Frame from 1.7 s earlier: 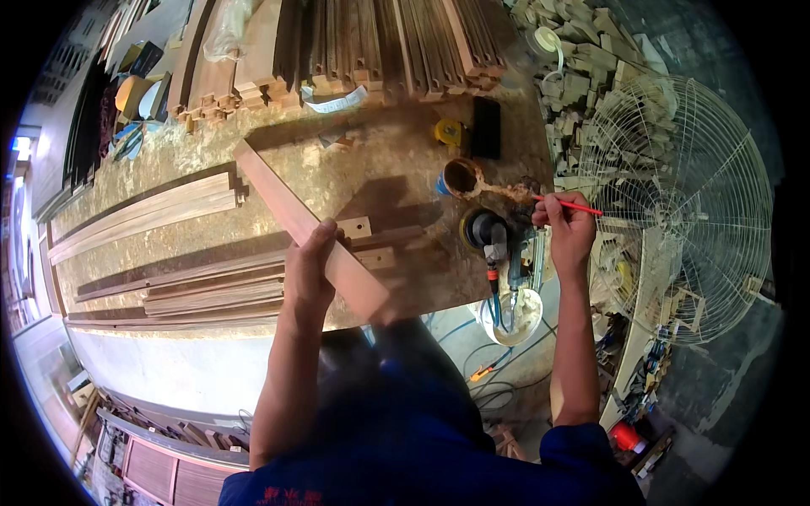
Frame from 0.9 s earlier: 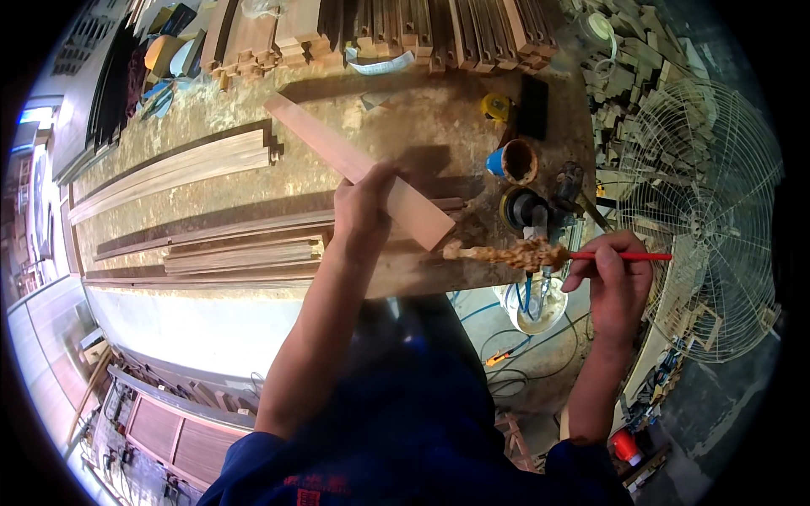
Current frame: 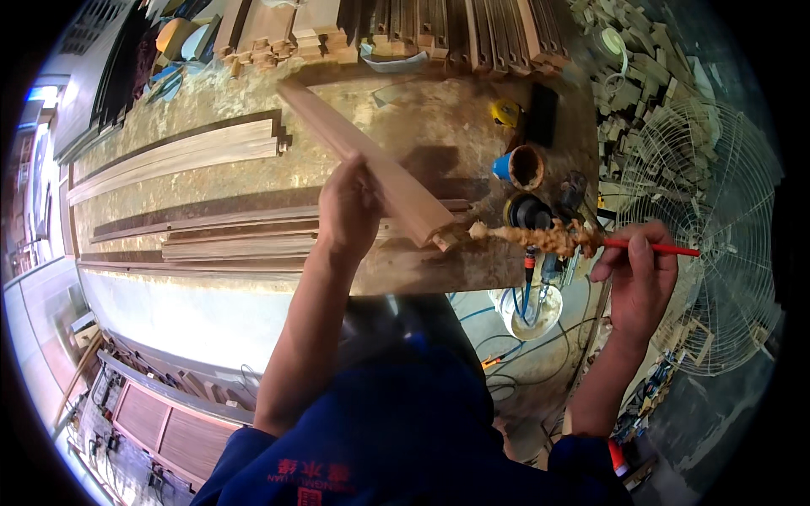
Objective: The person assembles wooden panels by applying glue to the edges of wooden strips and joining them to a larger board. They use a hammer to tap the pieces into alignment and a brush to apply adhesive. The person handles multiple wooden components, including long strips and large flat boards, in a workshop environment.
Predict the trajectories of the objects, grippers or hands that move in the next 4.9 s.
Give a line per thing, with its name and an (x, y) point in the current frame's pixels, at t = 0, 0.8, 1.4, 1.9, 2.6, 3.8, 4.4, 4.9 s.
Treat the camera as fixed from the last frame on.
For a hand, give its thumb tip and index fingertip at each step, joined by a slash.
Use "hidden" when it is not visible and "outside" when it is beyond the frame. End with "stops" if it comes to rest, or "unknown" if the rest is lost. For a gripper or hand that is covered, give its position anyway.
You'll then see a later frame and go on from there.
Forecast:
grooved wooden rail with tenons: (370, 164) (370, 151) (365, 156) (374, 151) (151, 250) (71, 268) (68, 263) (67, 253)
red-handled glue brush: (585, 240) (561, 260) (563, 242) (579, 234) (548, 147) stops
mallet: (572, 192) (572, 192) (572, 192) (572, 192) (575, 204) (360, 361) (364, 352) (202, 295)
left hand: (361, 153)/(380, 152) (413, 147)/(392, 155) (372, 140)/(379, 149) (356, 136)/(367, 141) (202, 288)/(180, 250) (108, 236)/(102, 237) (113, 229)/(105, 231) (129, 233)/(121, 226)
right hand: (641, 235)/(627, 240) (611, 250)/(606, 254) (611, 233)/(604, 237) (622, 232)/(616, 237) (576, 209)/(579, 191) (359, 381)/(367, 380) (367, 373)/(375, 378) (222, 344)/(231, 334)

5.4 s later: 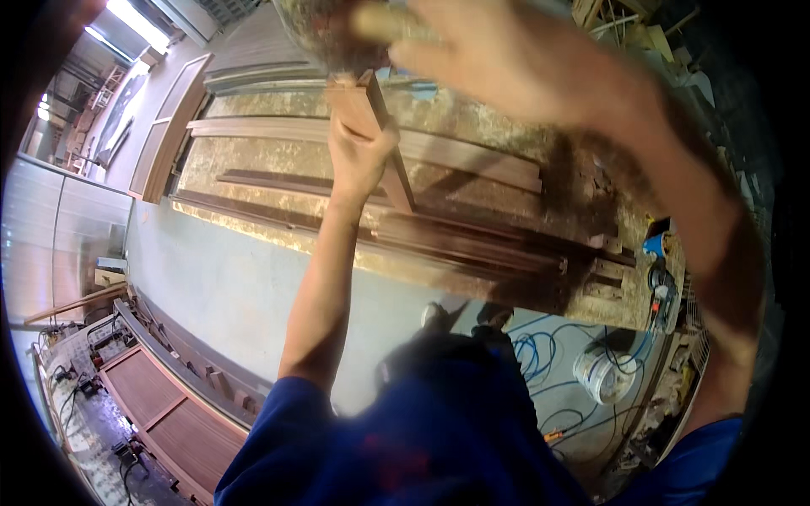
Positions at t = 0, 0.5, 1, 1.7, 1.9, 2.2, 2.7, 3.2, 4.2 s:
grooved wooden rail with tenons: (377, 133) (364, 152) (399, 170) stops
mallet: (332, 28) (295, 42) (486, 251) (671, 266) (665, 261) hidden hidden hidden hidden
wood-grain panel: hidden hidden hidden hidden hidden hidden (325, 48) (325, 48) (305, 125)
left hand: (394, 121)/(376, 107) (388, 133)/(363, 110) (381, 167)/(379, 170) (414, 289)/(398, 273) (415, 322)/(399, 306) (416, 324)/(414, 324) (142, 442)/(173, 438) (104, 186)/(124, 189) (215, 137)/(225, 140)
right hand: (384, 37)/outside (382, 86)/(378, 54) (527, 267)/(534, 244) (666, 284)/(669, 281) (666, 287)/(672, 283) (638, 303)/(638, 299) (403, 326)/(399, 324) (351, 75)/(353, 85) (315, 144)/(341, 157)

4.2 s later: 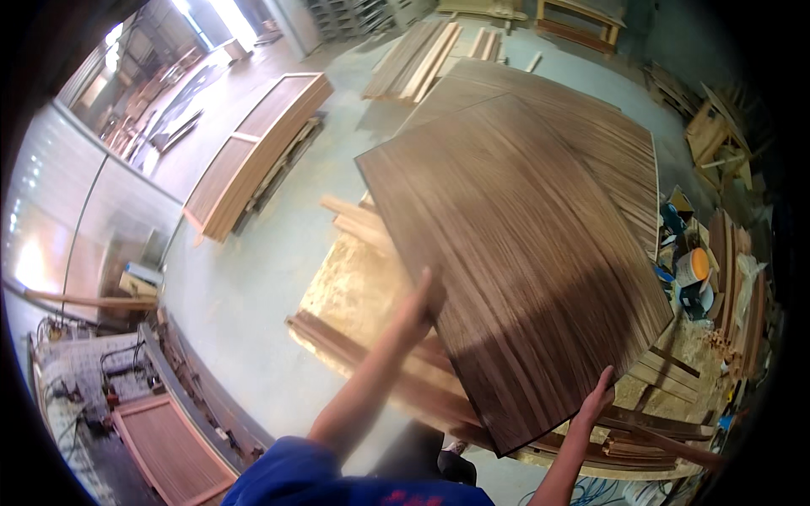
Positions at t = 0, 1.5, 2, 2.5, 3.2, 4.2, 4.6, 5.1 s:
grooved wooden rail with tenons: (664, 445) (664, 445) (664, 445) (664, 445) (664, 445) (680, 451) (682, 458) (694, 448)
wood-grain panel: (513, 259) (690, 435) hidden (732, 380) (725, 385) (723, 425) (722, 434) (713, 433)
left hand: (435, 279)/(447, 286) outside/(572, 500) (679, 472)/(682, 468) (672, 438)/(682, 428) (682, 434)/(665, 427) (706, 460)/(709, 438) (706, 468)/(709, 443) (709, 462)/(705, 430)

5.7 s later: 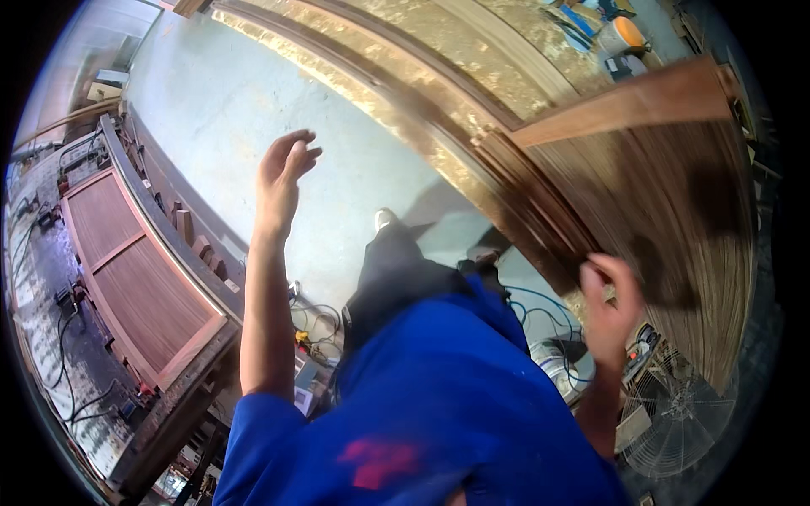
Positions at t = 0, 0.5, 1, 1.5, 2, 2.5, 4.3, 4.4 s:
long wood-grain panel: outside outside outside outside outside (306, 11) outside outside
left hand: (300, 142)/(310, 133) (282, 60)/(291, 64) (302, 0)/(309, 6) outside outside (201, 54)/(217, 58) unknown
right hand: (602, 267)/(601, 257) outside outside outside (444, 20)/(442, 38) (382, 102)/(368, 125) unknown

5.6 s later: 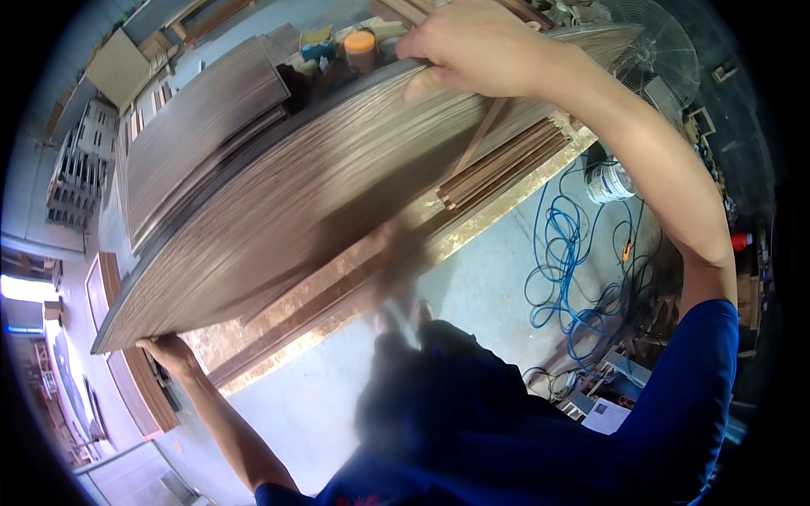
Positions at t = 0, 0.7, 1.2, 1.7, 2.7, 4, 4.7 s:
long wood-grain panel: (297, 209) (275, 231) (266, 249) (281, 261) (285, 226) stops
grooved wooden rail with tenons: hidden hidden hidden hidden (528, 146) (498, 167) (597, 145)
left hand: (134, 345)/(136, 314) (142, 347)/(144, 322) (146, 349)/(152, 327) (156, 349)/(164, 330) (382, 270)/(376, 265) (570, 187)/(558, 192) (602, 142)/(591, 134)
right hand: (420, 86)/(426, 60) (447, 71)/(436, 34) (482, 53)/(468, 22) (481, 4)/(478, 13) (596, 249)/(596, 248) (548, 145)/(537, 132) (624, 133)/(619, 124)

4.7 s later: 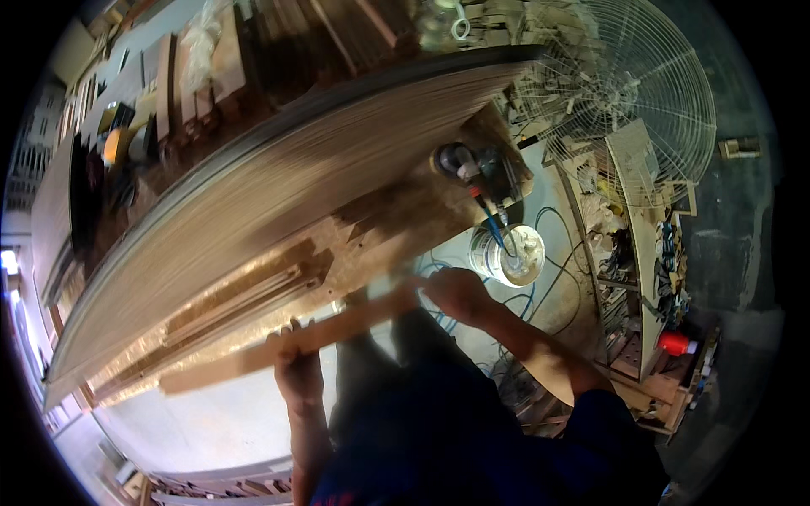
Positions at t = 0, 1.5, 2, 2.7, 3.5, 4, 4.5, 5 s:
blue glue cup: hidden (421, 124) (370, 108) stops
grooved wooden rail with tenons: (297, 342) (359, 406) (387, 395) (326, 377) (337, 352) (349, 378) (346, 365) (496, 90)
round pneumatic sander: (456, 162) (456, 162) (456, 162) (492, 190) (475, 190) stops
small orange tool: hidden hidden hidden hidden hidden (501, 190) (459, 132) hidden
left hand: (284, 353)/(277, 332) (416, 325)/(386, 320) (418, 346)/(391, 345) (391, 317)/(372, 304) (422, 289)/(406, 270) (420, 301)/(402, 290) (438, 285)/(427, 268) (514, 169)/(529, 129)
right hand: (429, 289)/(421, 274) (416, 144)/(417, 116) (384, 136)/(384, 110) (489, 210)/(487, 180) (503, 208)/(507, 204) (510, 192)/(508, 199) (466, 148)/(466, 143) (528, 129)/(513, 92)

